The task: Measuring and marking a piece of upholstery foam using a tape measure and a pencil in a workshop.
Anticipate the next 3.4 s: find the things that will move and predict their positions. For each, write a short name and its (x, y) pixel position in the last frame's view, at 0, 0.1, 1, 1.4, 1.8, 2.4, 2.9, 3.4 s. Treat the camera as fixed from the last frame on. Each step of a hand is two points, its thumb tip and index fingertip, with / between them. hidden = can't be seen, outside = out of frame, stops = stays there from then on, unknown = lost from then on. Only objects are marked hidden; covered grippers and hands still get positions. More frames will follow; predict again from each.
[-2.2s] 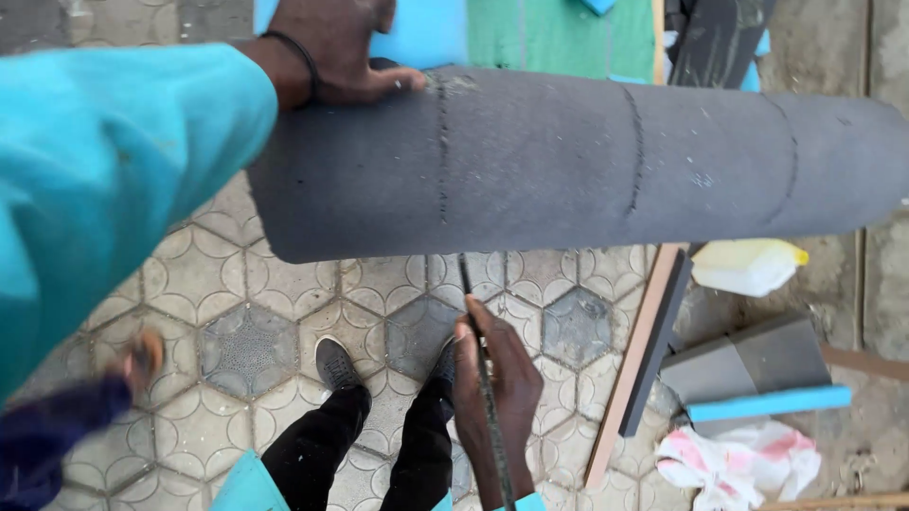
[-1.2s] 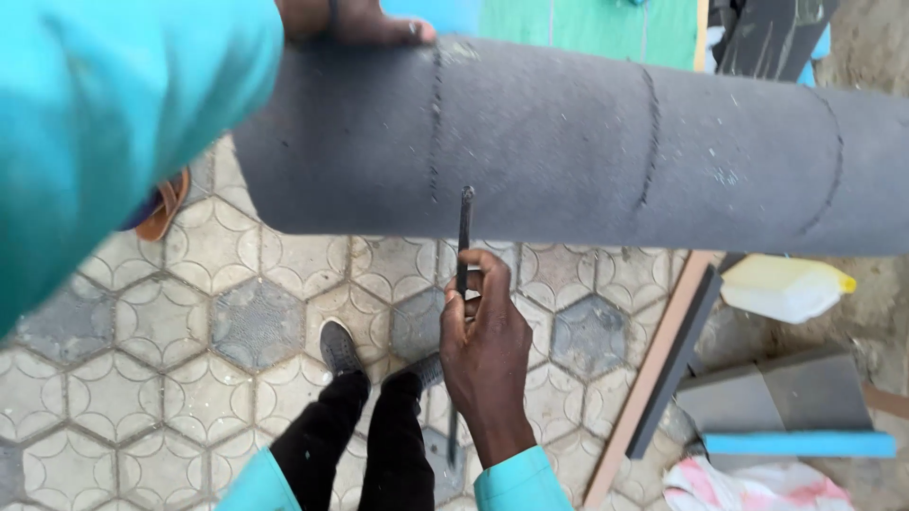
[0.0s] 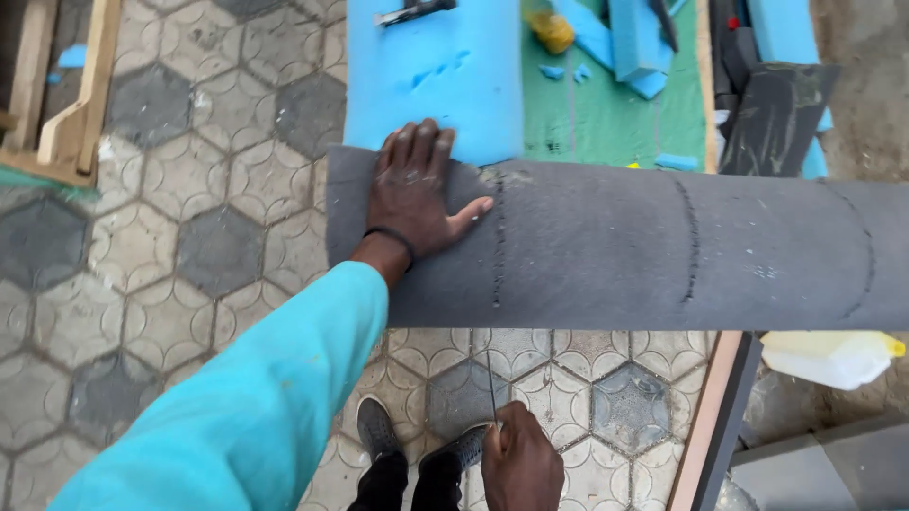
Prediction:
thin metal hacksaw blade: (493, 397) (501, 392) (709, 349) (843, 321) outside outside outside hidden
left hand: (491, 201)/(453, 131) (494, 198)/(457, 131) (469, 196)/(434, 131) (476, 198)/(442, 133) (584, 216)/(544, 219) outside outside outside

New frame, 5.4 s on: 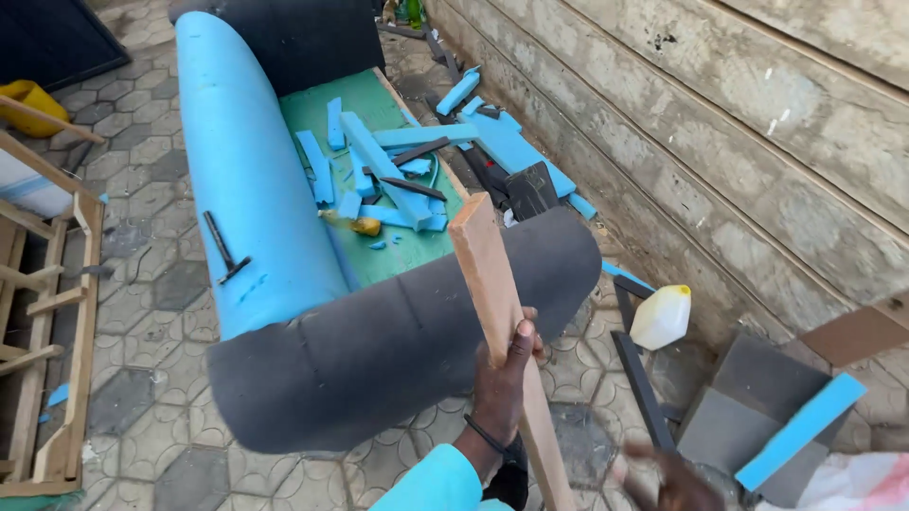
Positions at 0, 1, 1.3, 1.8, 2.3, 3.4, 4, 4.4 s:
thin metal hacksaw blade: hidden (95, 454) (101, 467) outside outside outside (160, 425) (174, 341)
long wooden plank: (511, 341) (290, 417) (288, 439) (257, 429) (226, 403) (218, 418) (263, 431) (285, 389)
left hand: (526, 324)/(537, 316) (184, 478)/(186, 427) (165, 502)/(184, 446) (205, 489)/(209, 452) (155, 496)/(167, 461) (108, 484)/(113, 464) (172, 496)/(181, 457) (221, 399)/(226, 370)

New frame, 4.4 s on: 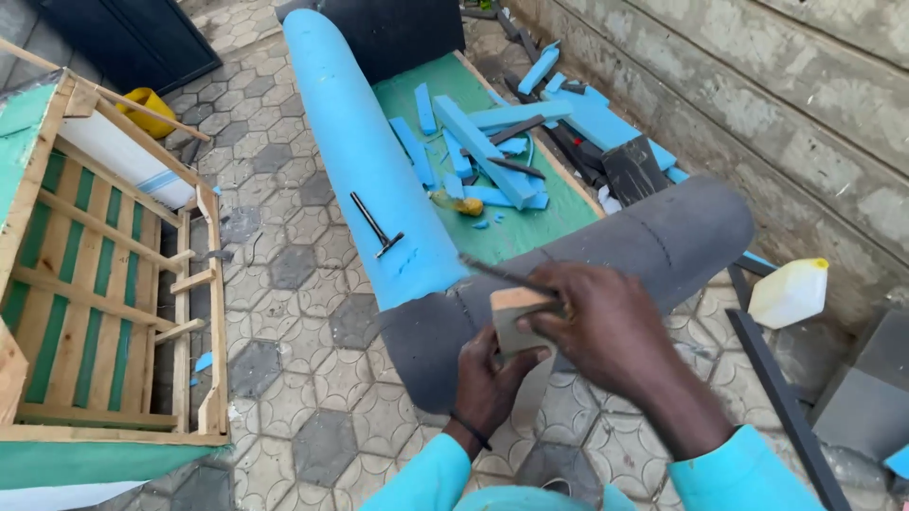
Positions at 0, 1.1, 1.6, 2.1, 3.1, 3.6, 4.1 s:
thin metal hacksaw blade: (540, 290) hidden hidden outside outside outside outside
long wooden plank: (525, 348) (580, 343) (573, 352) (558, 358) (608, 317) (571, 277) (567, 272)
left hand: (543, 347)/(531, 321) (599, 356)/(572, 347) (594, 363)/(566, 351) (583, 375)/(557, 363) (623, 337)/(599, 317) (584, 296)/(559, 275) (585, 288)/(558, 269)

